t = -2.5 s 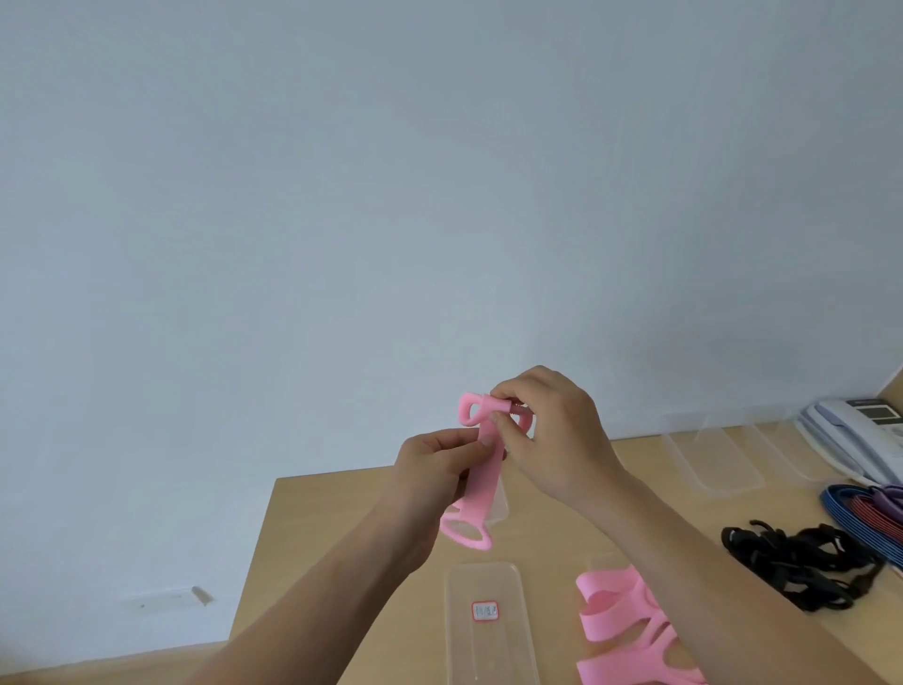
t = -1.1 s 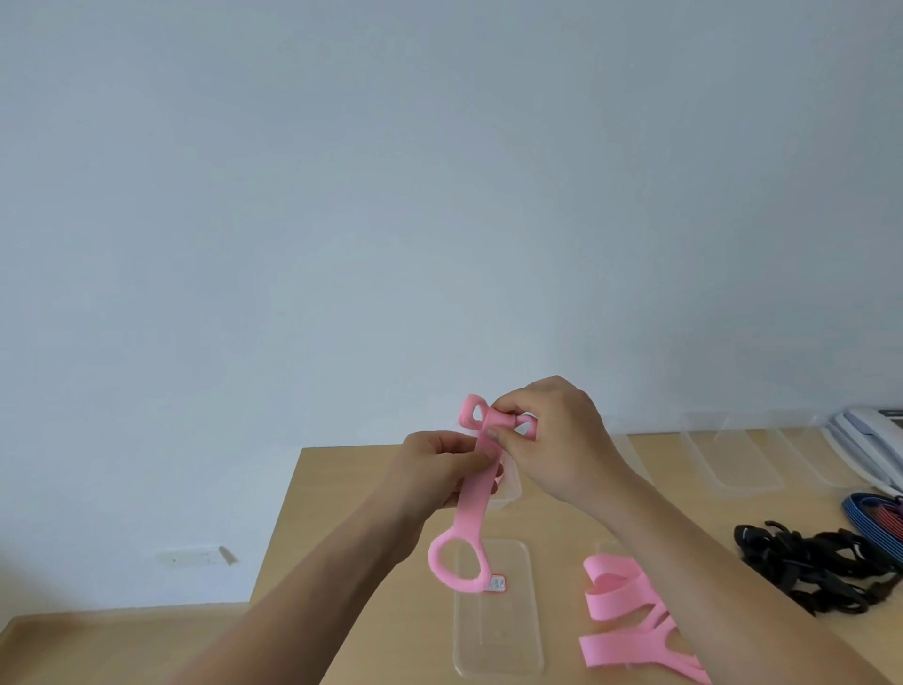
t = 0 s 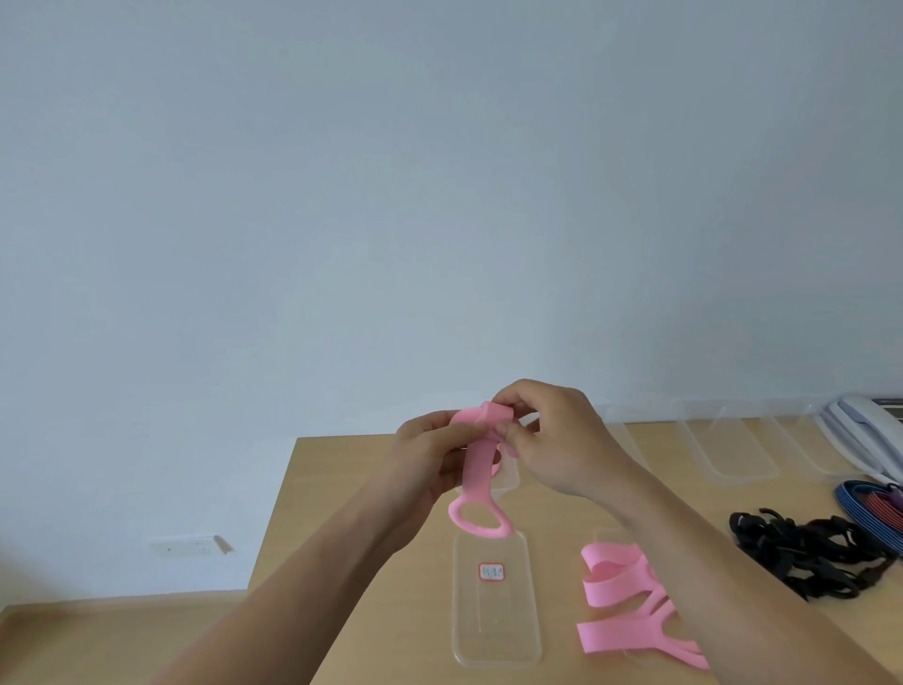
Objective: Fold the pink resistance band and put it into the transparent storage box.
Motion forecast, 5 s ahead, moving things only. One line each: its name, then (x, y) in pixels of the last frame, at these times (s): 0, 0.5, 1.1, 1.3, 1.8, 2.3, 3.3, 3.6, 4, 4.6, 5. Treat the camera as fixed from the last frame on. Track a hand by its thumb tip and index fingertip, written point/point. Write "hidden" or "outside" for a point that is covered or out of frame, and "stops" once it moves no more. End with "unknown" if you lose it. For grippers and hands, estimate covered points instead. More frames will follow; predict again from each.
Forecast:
pink resistance band: (480, 459) (493, 471) (486, 477) (488, 475) (489, 459) (461, 464) (436, 506) (471, 488) (472, 470) (472, 472) (482, 468)
left hand: (485, 424)/(499, 424) (486, 452)/(504, 449) (490, 430)/(511, 454) (496, 450)/(511, 463) (490, 454)/(511, 469) (467, 460)/(496, 465) (432, 515)/(454, 488) (468, 474)/(470, 473) (458, 480)/(454, 480) (455, 475)/(449, 471) (468, 484)/(466, 467)
right hand: (502, 421)/(490, 414) (515, 420)/(505, 405) (512, 450)/(499, 437) (514, 438)/(509, 425) (505, 436)/(502, 424) (471, 459)/(467, 456) (438, 533)/(434, 494) (474, 503)/(473, 470) (488, 480)/(483, 461) (480, 464)/(478, 466) (514, 496)/(510, 488)

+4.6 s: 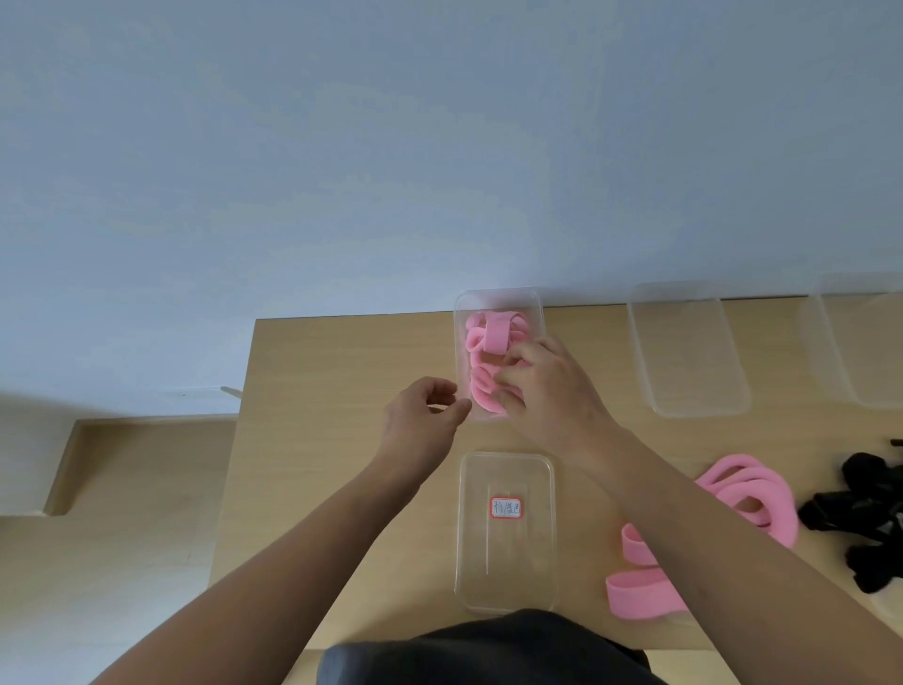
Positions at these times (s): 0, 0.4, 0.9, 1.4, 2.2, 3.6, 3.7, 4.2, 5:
pink resistance band: (652, 592) (652, 592) (652, 592) (712, 608) outside outside outside outside outside
left hand: (462, 397)/(455, 388) (478, 433)/(476, 403) (594, 615)/(606, 587) (692, 643)/(687, 583) outside outside outside outside outside
right hand: (497, 386)/(495, 384) (544, 446)/(539, 430) outside/(680, 665) (786, 604)/(793, 592) outside outside outside outside outside

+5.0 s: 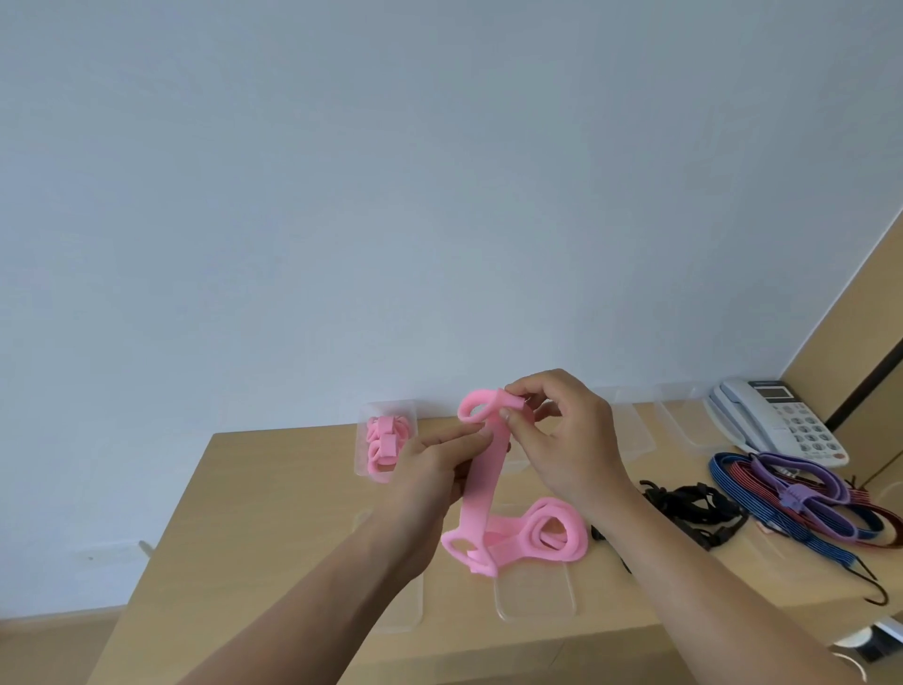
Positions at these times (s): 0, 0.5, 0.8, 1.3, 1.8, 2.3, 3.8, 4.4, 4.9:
pink resistance band: (484, 473) (477, 465) (478, 478) (473, 479) (476, 487) (492, 497) (495, 486) (496, 479) (497, 470)
left hand: (489, 435)/(509, 434) (491, 411)/(505, 425) (483, 438)/(511, 433) (495, 442)/(501, 453) (488, 452)/(498, 446) (499, 443)/(509, 454) (493, 442)/(507, 458) (500, 456)/(517, 452) (514, 440)/(515, 447)
right hand: (511, 414)/(507, 402) (502, 427)/(503, 428) (496, 438)/(487, 430) (488, 438)/(485, 435) (492, 459)/(481, 443) (505, 444)/(494, 434) (517, 450)/(508, 430) (520, 449)/(510, 432) (513, 445)/(509, 431)

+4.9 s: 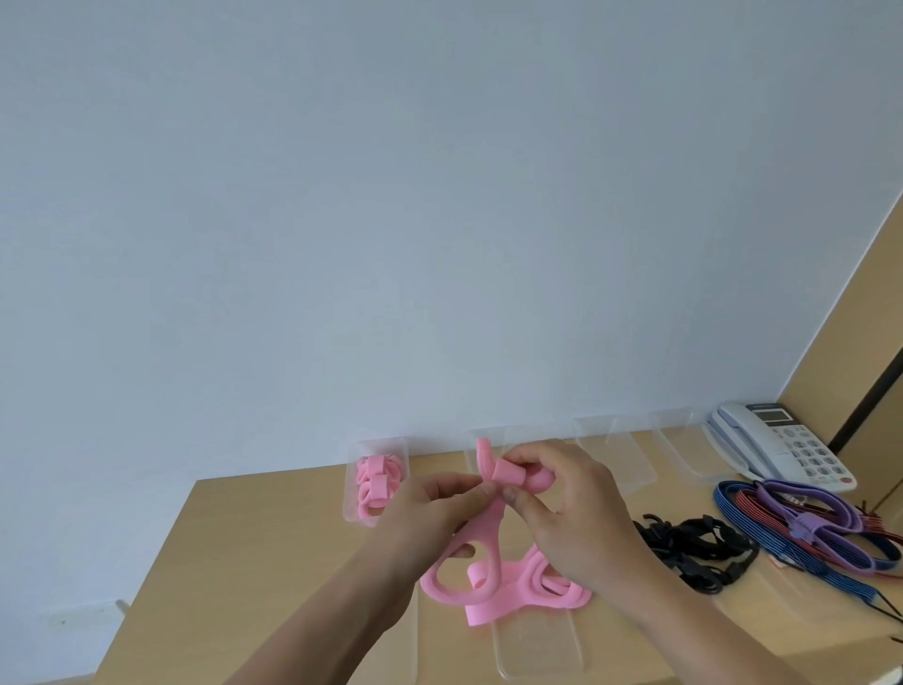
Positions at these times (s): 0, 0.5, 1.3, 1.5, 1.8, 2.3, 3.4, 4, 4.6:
pink resistance band: (487, 516) (494, 504) (490, 476) (490, 471) (494, 474) (482, 478) (445, 511) (491, 469) (479, 454)
left hand: (503, 482)/(506, 489) (507, 465)/(515, 475) (499, 468)/(508, 466) (498, 459)/(507, 452) (509, 453)/(526, 470) (493, 474)/(492, 451) (447, 515)/(461, 504) (469, 462)/(467, 472) (464, 477)/(467, 474)
right hand: (504, 487)/(499, 473) (497, 490)/(490, 462) (506, 460)/(498, 441) (504, 459)/(499, 437) (507, 461)/(497, 433) (491, 454)/(486, 434) (438, 546)/(438, 510) (498, 486)/(496, 461) (495, 463)/(493, 450)

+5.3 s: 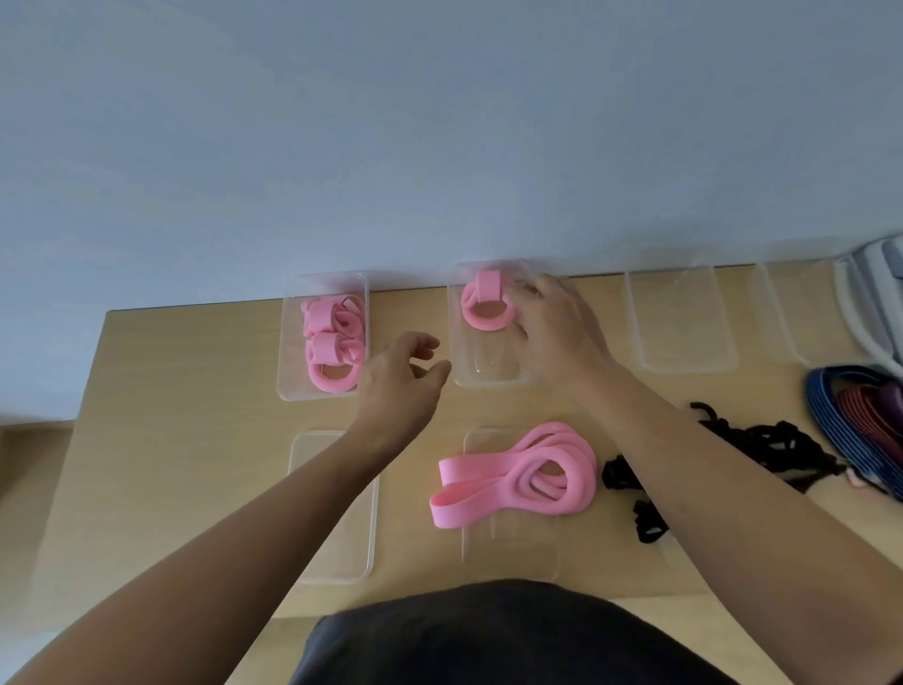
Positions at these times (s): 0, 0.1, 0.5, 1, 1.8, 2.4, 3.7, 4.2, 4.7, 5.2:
pink resistance band: (514, 483) (514, 483) (504, 480) (499, 490) (518, 644) (637, 574) (613, 573) (616, 613) (576, 600) (560, 583)
left hand: (444, 360)/(437, 341) (444, 375)/(440, 357) (465, 442)/(466, 417) (490, 504)/(503, 493) (559, 461)/(604, 414) (800, 504)/(740, 431) (648, 528)/(645, 494) (675, 543)/(693, 545) (610, 545)/(643, 518) (593, 596)/(602, 512)
right hand: (519, 318)/(509, 287) (533, 347)/(532, 334) (553, 461)/(558, 445) (517, 490)/(521, 486) (698, 497)/(578, 492) (796, 430)/(803, 453) (710, 506)/(695, 493) (719, 525)/(710, 529) (660, 557)/(669, 527) (621, 537)/(619, 549)

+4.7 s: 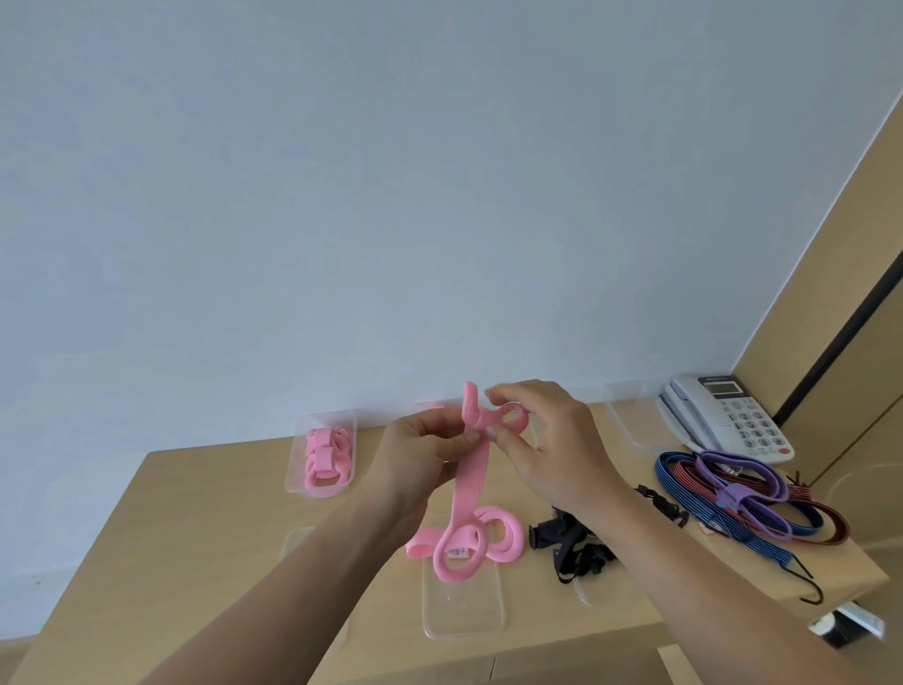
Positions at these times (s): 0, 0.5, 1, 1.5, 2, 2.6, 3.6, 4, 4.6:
pink resistance band: (470, 477) (462, 474) (457, 483) (461, 480) (466, 484) (470, 477) (465, 490) (445, 486) (392, 530)
left hand: (477, 438)/(488, 423) (469, 449)/(477, 436) (464, 431)/(477, 430) (470, 445)/(457, 416) (470, 443)/(481, 452) (476, 451)/(489, 439) (474, 470)/(490, 468) (458, 487)/(472, 466) (388, 547)/(410, 517)
right hand: (489, 424)/(485, 402) (480, 431)/(473, 421) (485, 445)/(471, 438) (470, 430)/(463, 428) (480, 440)/(482, 418) (482, 445)/(477, 431) (482, 451)/(472, 441) (461, 470)/(445, 452) (404, 539)/(400, 528)

